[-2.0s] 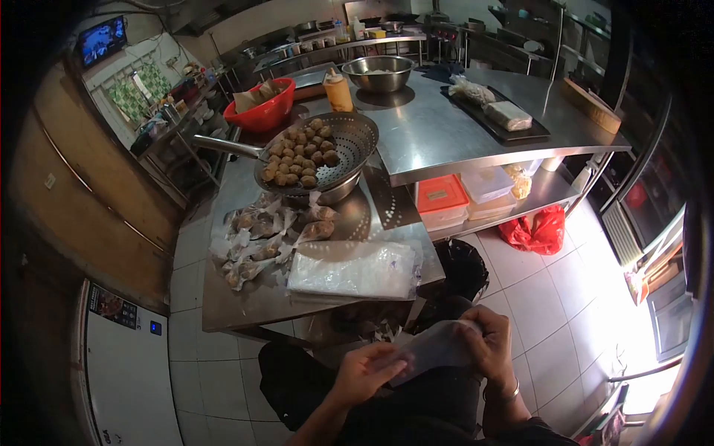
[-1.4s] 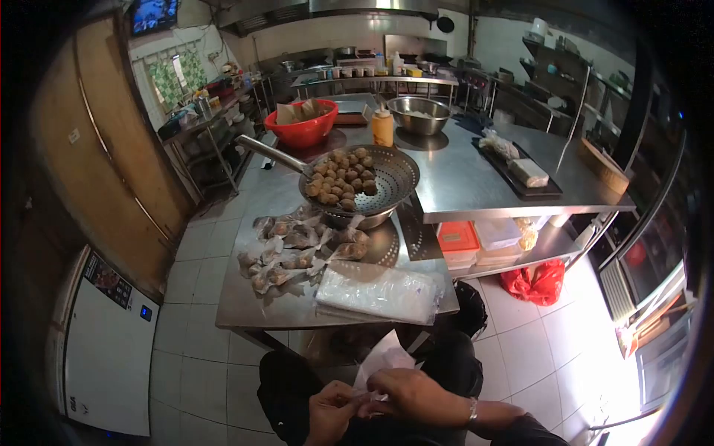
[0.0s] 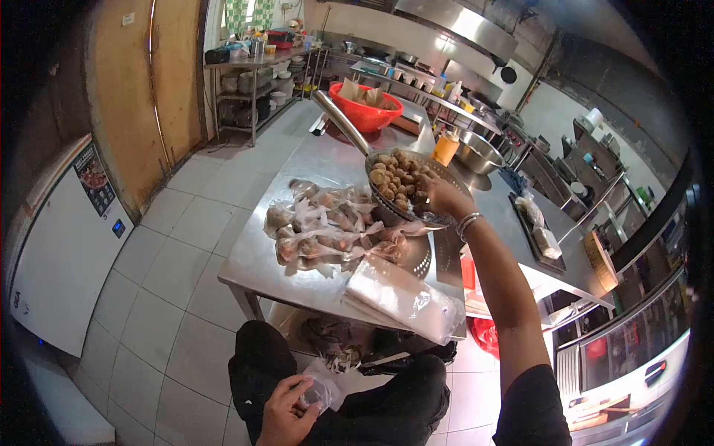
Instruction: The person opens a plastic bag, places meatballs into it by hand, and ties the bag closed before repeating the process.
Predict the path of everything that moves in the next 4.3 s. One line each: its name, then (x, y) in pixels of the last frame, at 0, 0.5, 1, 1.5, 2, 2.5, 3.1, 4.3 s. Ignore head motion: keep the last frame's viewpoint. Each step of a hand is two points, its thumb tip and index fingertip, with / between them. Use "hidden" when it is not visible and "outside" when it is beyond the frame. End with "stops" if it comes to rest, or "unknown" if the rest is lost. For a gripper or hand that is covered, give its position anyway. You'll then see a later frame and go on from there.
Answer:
clear plastic bag: (324, 386) (323, 380) (342, 372) (357, 388) (366, 386) (382, 424) (385, 405) (388, 427)
handful of brown meatballs: hidden (429, 197) (376, 388) (361, 385) hidden hidden hidden hidden
left hand: (319, 404)/(311, 383) (320, 395)/(314, 376) (345, 388)/(343, 365) (357, 400)/(358, 372) (362, 404)/(355, 373) (382, 435)/(375, 437) (361, 426)/(358, 434) (378, 434)/(378, 433)
right hand: (416, 201)/(414, 173) (429, 209)/(429, 200) (375, 398)/(368, 367) (364, 393)/(365, 374) (379, 409)/(372, 398) (389, 420)/(396, 414) (380, 438)/(380, 419) (414, 429)/(402, 425)

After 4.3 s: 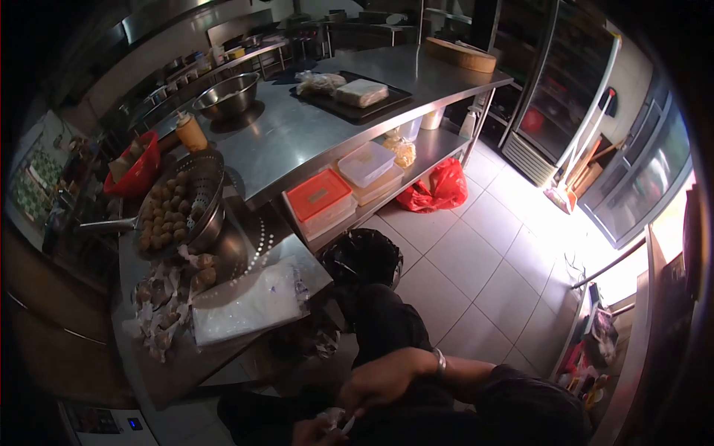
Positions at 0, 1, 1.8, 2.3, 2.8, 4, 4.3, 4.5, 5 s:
clear plastic bag: (336, 420) (298, 431) (294, 428) (292, 425) (303, 431) (157, 288) hidden hidden hidden
left hand: (337, 430)/(341, 426) (308, 427)/(305, 429) (311, 441)/(310, 436) (293, 423)/(287, 417) (286, 418)/(278, 414) (156, 307)/(155, 299) (210, 325)/(201, 310) (242, 339)/(228, 324) (253, 341)/(240, 328)
right hand: (353, 412)/(348, 410) (321, 429)/(304, 424) (322, 443)/(317, 432) (294, 426)/(300, 414) (293, 420)/(288, 413) (313, 287)/(303, 281) (311, 297)/(288, 294) (311, 289)/(292, 282) (307, 300)/(287, 293)

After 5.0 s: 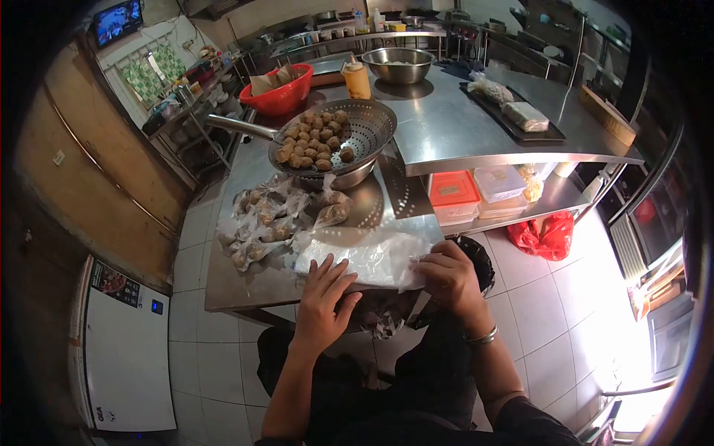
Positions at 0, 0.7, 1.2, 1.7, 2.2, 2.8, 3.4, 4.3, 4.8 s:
clear plastic bag: hidden (422, 362) (373, 361) (363, 354) (333, 358) (312, 340) (320, 349) (351, 364) (365, 373)
left hand: (359, 292)/(353, 275) (414, 365)/(425, 337) (354, 368)/(352, 363) (338, 377)/(336, 373) (308, 375)/(312, 361) (302, 365)/(296, 350) (338, 363)/(327, 343) (350, 382)/(348, 354) (377, 404)/(383, 390)
right hand: (427, 278)/(415, 263) (432, 369)/(432, 354) (375, 371)/(382, 349) (357, 377)/(354, 365) (342, 259)/(325, 245) (333, 163)/(348, 146) (323, 360)/(321, 346) (376, 381)/(360, 372) (373, 397)/(377, 388)

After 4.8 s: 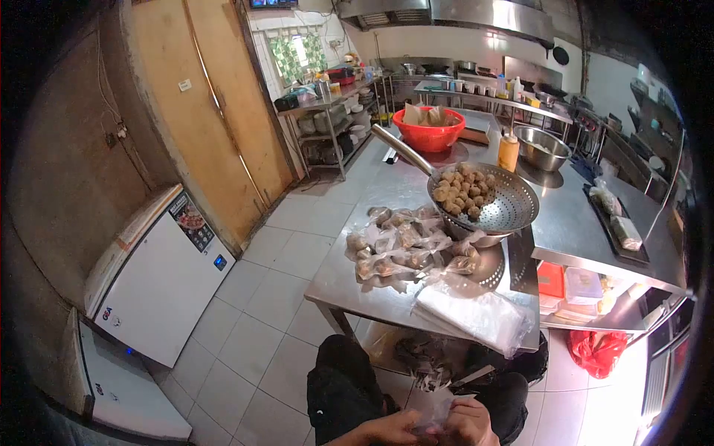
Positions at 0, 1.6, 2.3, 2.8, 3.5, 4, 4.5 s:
clear plastic bag: (433, 409) hidden (458, 426) (417, 395) (418, 421) (416, 420) (407, 415)
left hand: (428, 440)/(434, 431) outside (443, 430)/(450, 425) (410, 384)/(411, 386) (411, 424)/(418, 417) (409, 416)/(413, 407) (402, 415)/(405, 408)
right hand: (432, 432)/(444, 425) outside (461, 418)/(459, 414) (413, 412)/(412, 399) (423, 417)/(422, 401) (417, 411)/(415, 396) (414, 408)/(412, 388)

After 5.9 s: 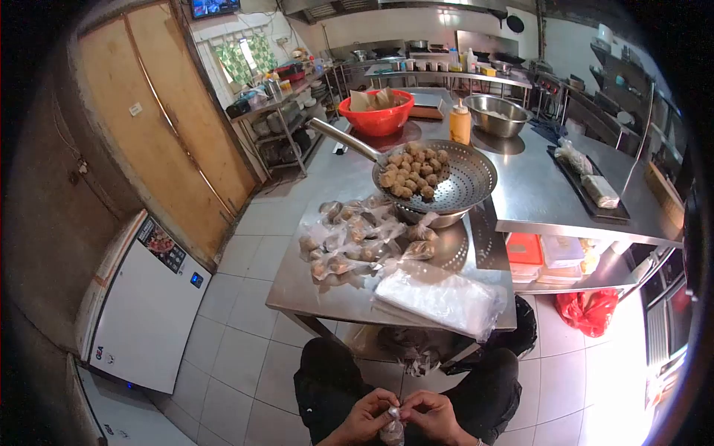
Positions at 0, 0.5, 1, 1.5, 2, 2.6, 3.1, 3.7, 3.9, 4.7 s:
clear plastic bag: (393, 428) (396, 429) (397, 428) (356, 322) hidden hidden hidden hidden hidden hidden
clear plastic bag: hidden hidden hidden hidden hidden hidden (508, 379) (441, 386) (420, 392) (407, 395)
left hand: (395, 410)/(394, 400) (398, 410)/(396, 401) (404, 414)/(406, 409) (366, 312)/(367, 304) (396, 264)/(402, 252) (467, 359)/(475, 323) (478, 378)/(484, 365) (391, 382)/(399, 376) (382, 392)/(384, 391) (400, 399)/(397, 391)
right hand: (400, 411)/(398, 406) (403, 414)/(404, 404) (423, 405)/(426, 400) (495, 351)/(502, 339) (502, 325)/(500, 310) (508, 329)/(510, 322) (547, 369)/(551, 362) (492, 364)/(499, 359) (435, 396)/(454, 381) (409, 406)/(406, 388)

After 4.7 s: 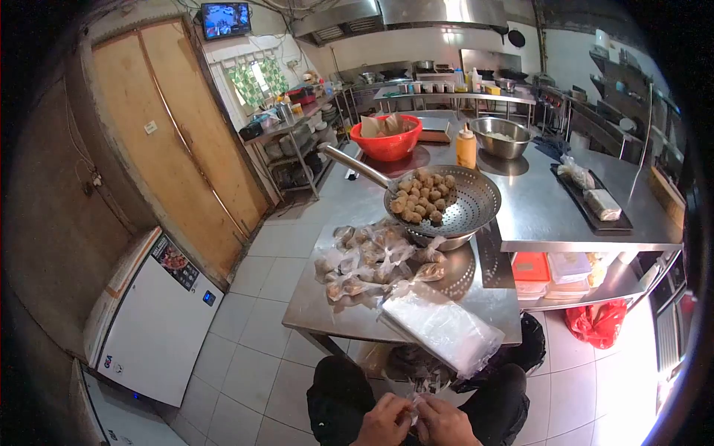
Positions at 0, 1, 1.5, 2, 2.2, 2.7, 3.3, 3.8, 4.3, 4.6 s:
clear plastic bag: (416, 408) (404, 419) (391, 419) (399, 422) (398, 417) (404, 394) (398, 407) (399, 415) (407, 413) (409, 409)
handful of brown meatballs: hidden hidden (417, 217) (436, 217) (420, 229) (398, 414) (393, 416) hidden hidden hidden
left hand: (410, 412)/(407, 404) (387, 428)/(391, 417) (381, 425)/(381, 411) (386, 428)/(386, 418) (389, 423)/(388, 409) (403, 415)/(401, 407) (398, 413)/(395, 398) (400, 415)/(399, 401) (397, 415)/(402, 400) (397, 412)/(396, 389)
right hand: (419, 419)/(416, 401) (417, 206)/(386, 188) (422, 219)/(408, 211) (443, 220)/(435, 209) (424, 249)/(415, 238) (398, 420)/(394, 402) (402, 414)/(403, 398) (407, 419)/(406, 409) (407, 428)/(400, 417) (407, 423)/(403, 417)

